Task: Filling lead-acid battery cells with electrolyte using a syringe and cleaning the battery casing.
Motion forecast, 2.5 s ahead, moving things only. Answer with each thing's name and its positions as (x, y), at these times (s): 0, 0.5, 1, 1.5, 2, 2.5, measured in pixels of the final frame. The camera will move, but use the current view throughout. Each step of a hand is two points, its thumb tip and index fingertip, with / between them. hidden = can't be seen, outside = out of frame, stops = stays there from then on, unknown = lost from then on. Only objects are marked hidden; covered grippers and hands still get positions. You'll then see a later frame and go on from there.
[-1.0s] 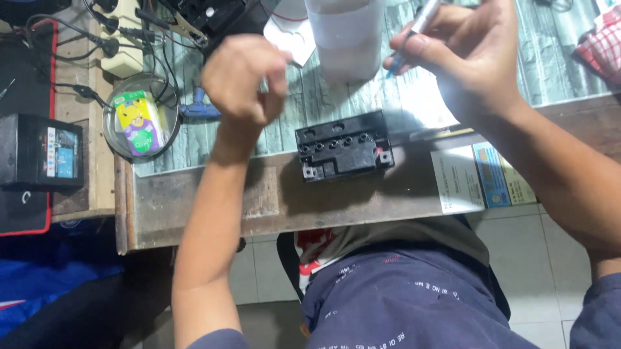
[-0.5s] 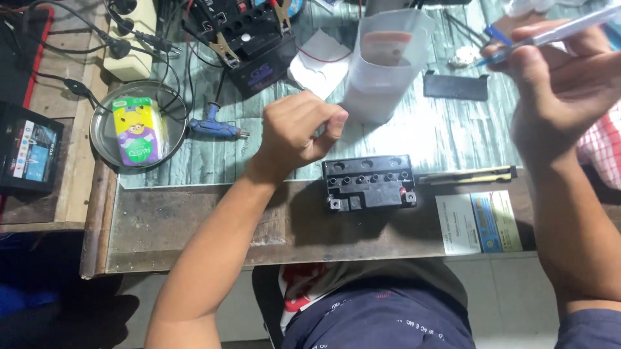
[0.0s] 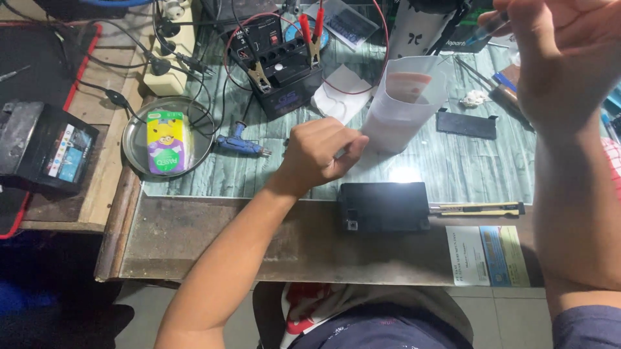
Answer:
clear syringe with blue needle hub: (495, 23) (482, 39) (485, 47) (486, 48) (496, 102) (475, 167)
left hand: (362, 138)/(354, 146) (357, 135)/(352, 143) (356, 134)/(351, 142) (356, 134)/(351, 142) (360, 139)/(355, 147) (372, 149)/(363, 154)
right hand: outside (495, 7)/(502, 10) (498, 9)/(505, 20) (495, 18)/(517, 16) (490, 98)/(474, 103) (465, 169)/(498, 145)

